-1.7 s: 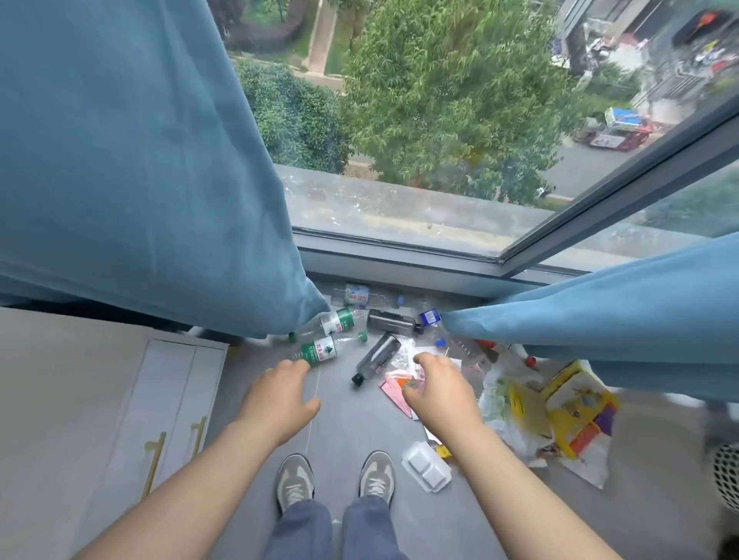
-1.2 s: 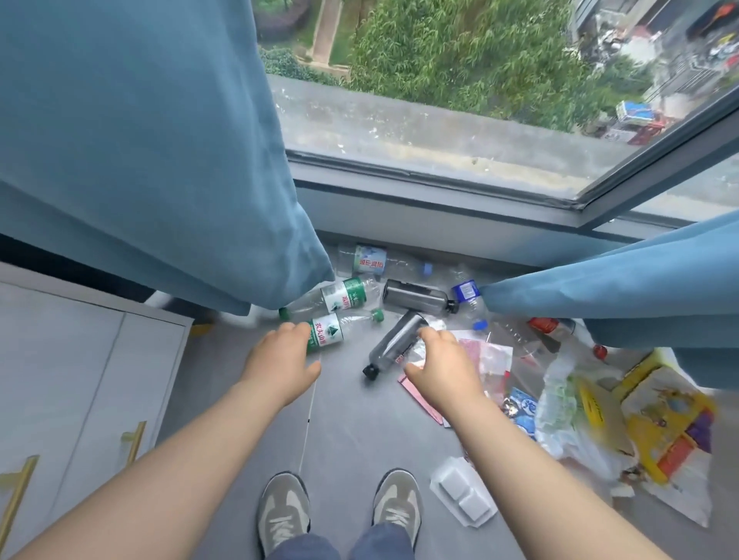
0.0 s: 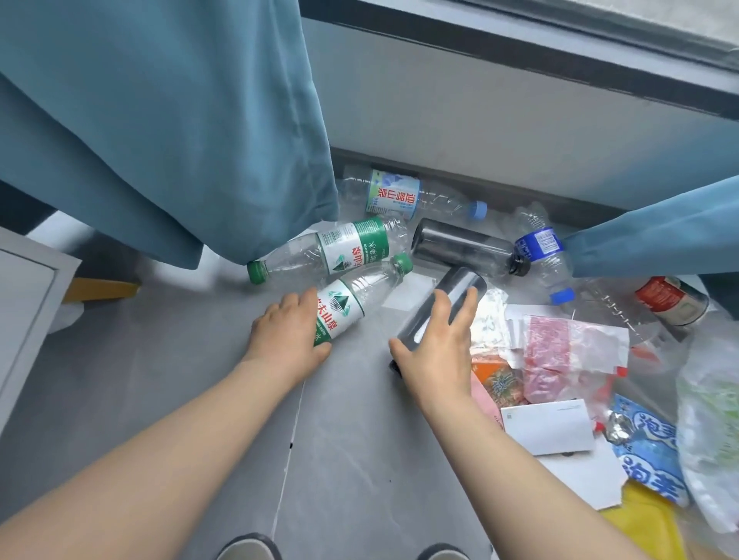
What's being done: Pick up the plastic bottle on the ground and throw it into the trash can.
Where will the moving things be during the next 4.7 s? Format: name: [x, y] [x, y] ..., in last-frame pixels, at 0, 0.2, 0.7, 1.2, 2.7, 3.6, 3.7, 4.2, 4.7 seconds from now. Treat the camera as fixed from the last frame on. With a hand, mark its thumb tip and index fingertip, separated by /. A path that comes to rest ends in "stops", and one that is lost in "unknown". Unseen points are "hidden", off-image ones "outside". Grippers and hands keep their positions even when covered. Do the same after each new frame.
clear water bottle with green cap and label: [343, 304] [348, 305] [372, 299] hidden hidden hidden hidden hidden hidden
dark translucent bottle with black cap: [439, 314] [448, 310] [531, 336] hidden hidden hidden hidden hidden hidden
left hand: [329, 340]/[312, 301] [337, 340]/[319, 302] [352, 354]/[317, 298] unknown
right hand: [392, 339]/[437, 291] [408, 349]/[444, 291] [483, 400]/[517, 312] unknown

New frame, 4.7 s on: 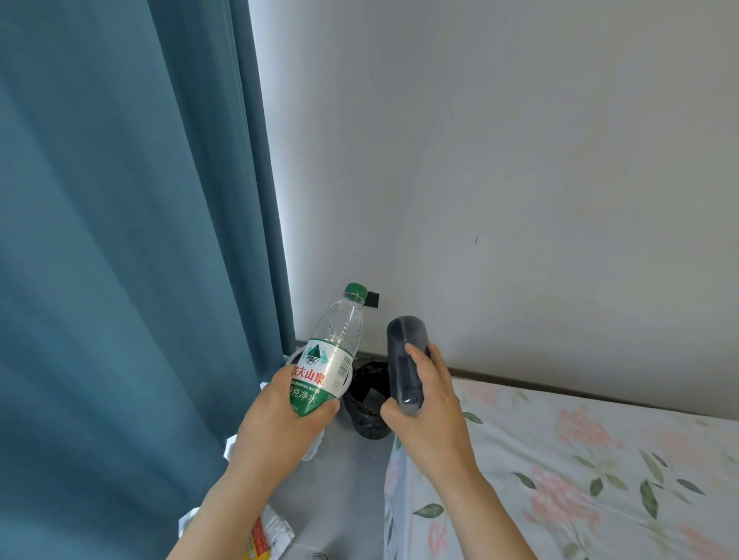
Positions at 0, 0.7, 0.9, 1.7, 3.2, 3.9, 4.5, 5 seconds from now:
clear water bottle with green cap and label: [327, 357] [314, 299] [308, 287] [302, 321] [307, 384] [300, 380] stops
dark translucent bottle with black cap: [408, 363] [370, 289] [364, 272] [349, 292] [333, 356] [325, 351] stops
left hand: [335, 399]/[307, 366] [320, 298]/[302, 285] [317, 279]/[300, 269] [315, 295]/[297, 297] [305, 354]/[296, 357] [300, 360]/[292, 359] [287, 317]/[281, 316] [264, 269]/[257, 266]
right hand: [386, 400]/[405, 340] [354, 300]/[365, 265] [352, 279]/[360, 250] [346, 284]/[344, 274] [330, 347]/[329, 340] [319, 347]/[319, 340] [309, 305]/[310, 299] [283, 256]/[279, 243]

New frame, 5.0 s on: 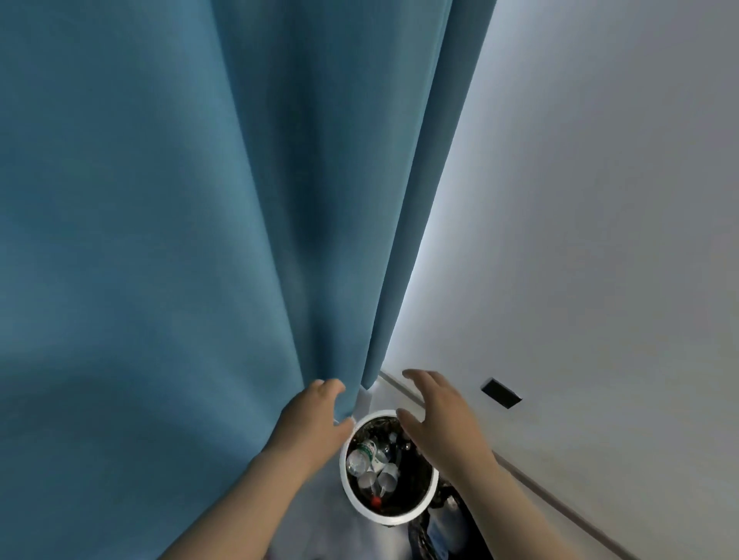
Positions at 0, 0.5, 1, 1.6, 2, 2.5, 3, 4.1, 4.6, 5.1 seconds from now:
left hand: [353, 408]/[345, 384] [298, 393]/[277, 364] [181, 538]/[142, 515] outside unknown
right hand: [398, 400]/[400, 359] [345, 382]/[330, 336] [235, 466]/[194, 426] outside unknown

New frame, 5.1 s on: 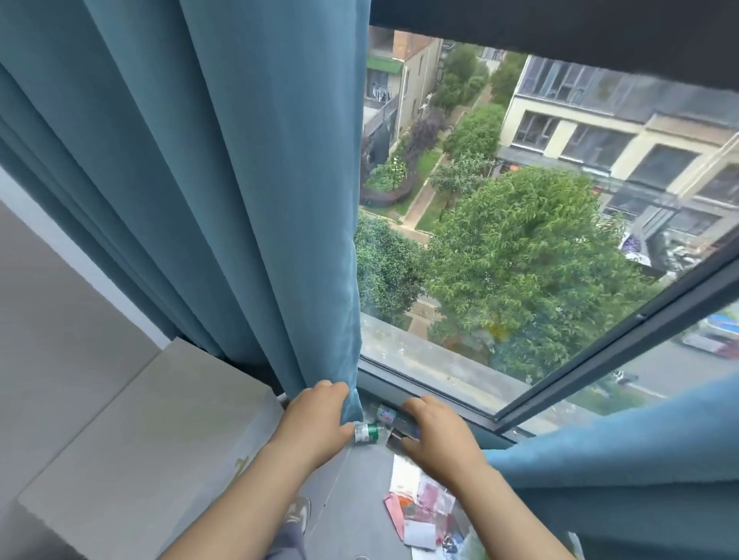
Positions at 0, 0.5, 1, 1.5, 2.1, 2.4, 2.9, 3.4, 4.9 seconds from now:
clear water bottle with green cap and label: [361, 433] [361, 433] [361, 433] [361, 433] [361, 433] [361, 433] [365, 433] [365, 437] [398, 417]
dark translucent bottle with black cap: [398, 440] [398, 440] [398, 440] [398, 440] [398, 440] [398, 440] [403, 444] [404, 444] [439, 450]
left hand: [354, 412]/[345, 394] [353, 383]/[356, 370] [364, 401]/[367, 391] [375, 414]/[373, 407] [369, 423]/[369, 415] [368, 429]/[367, 422] [366, 438]/[367, 424] [364, 442]/[365, 430] [400, 426]/[396, 413]
right hand: [400, 431]/[400, 407] [408, 424]/[414, 406] [416, 440]/[421, 425] [413, 436]/[419, 428] [406, 446]/[412, 437] [407, 451]/[411, 441] [403, 449]/[409, 440] [405, 453]/[410, 441] [429, 449]/[445, 458]

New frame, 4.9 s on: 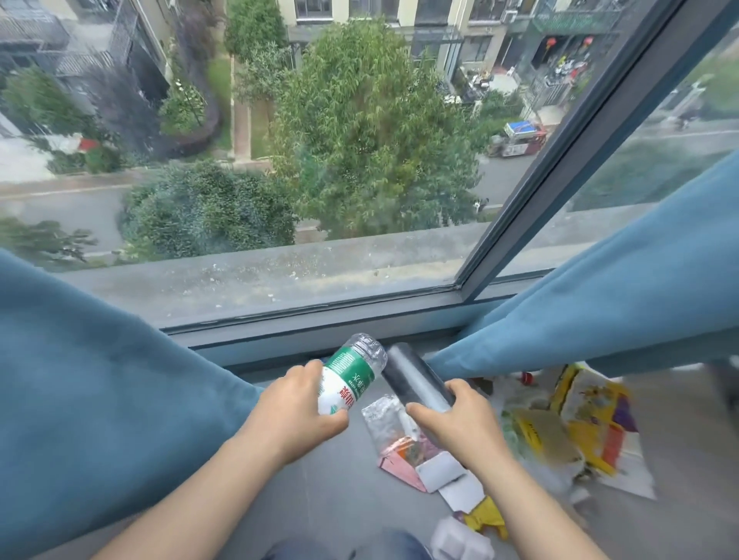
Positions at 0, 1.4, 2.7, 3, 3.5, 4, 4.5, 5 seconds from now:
clear water bottle with green cap and label: [333, 390] hidden hidden hidden hidden hidden hidden outside

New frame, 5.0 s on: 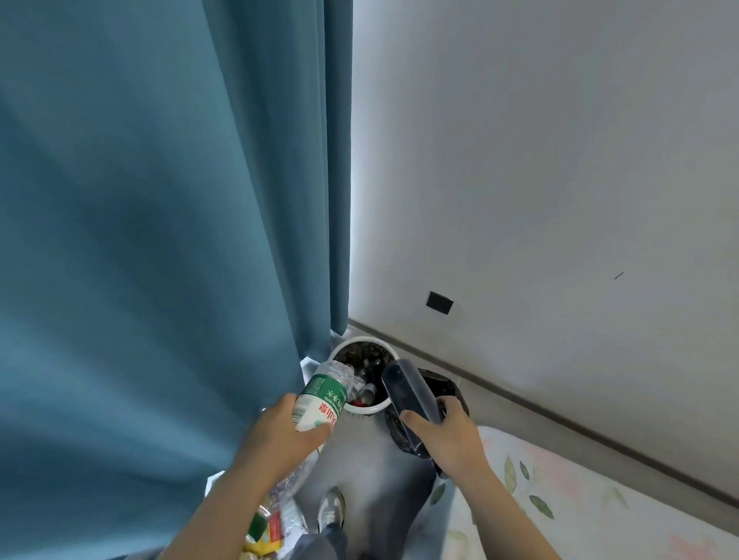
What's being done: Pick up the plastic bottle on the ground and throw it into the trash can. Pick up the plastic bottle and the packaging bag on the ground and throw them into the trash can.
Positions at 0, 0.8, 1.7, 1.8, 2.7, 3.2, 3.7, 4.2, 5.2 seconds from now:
clear water bottle with green cap and label: [309, 423] [315, 376] [328, 404] [330, 406] [349, 395] [372, 383] stops
dark translucent bottle with black cap: [413, 404] [388, 344] [383, 373] [382, 372] [373, 346] [373, 346] [373, 346] hidden hidden
left hand: [329, 420]/[305, 406] [325, 339]/[306, 336] [339, 368]/[324, 369] [341, 371]/[327, 373] [363, 360]/[345, 360] [359, 360]/[348, 358] [346, 360]/[340, 355] [317, 342]/[310, 337] [247, 376]/[220, 375]
right hand: [406, 411]/[428, 404] [377, 343]/[396, 346] [375, 371]/[392, 372] [376, 370]/[391, 372] [391, 370]/[392, 370] [391, 367]/[392, 366] [386, 352]/[383, 352] [354, 329]/[351, 319] [272, 336]/[249, 336]

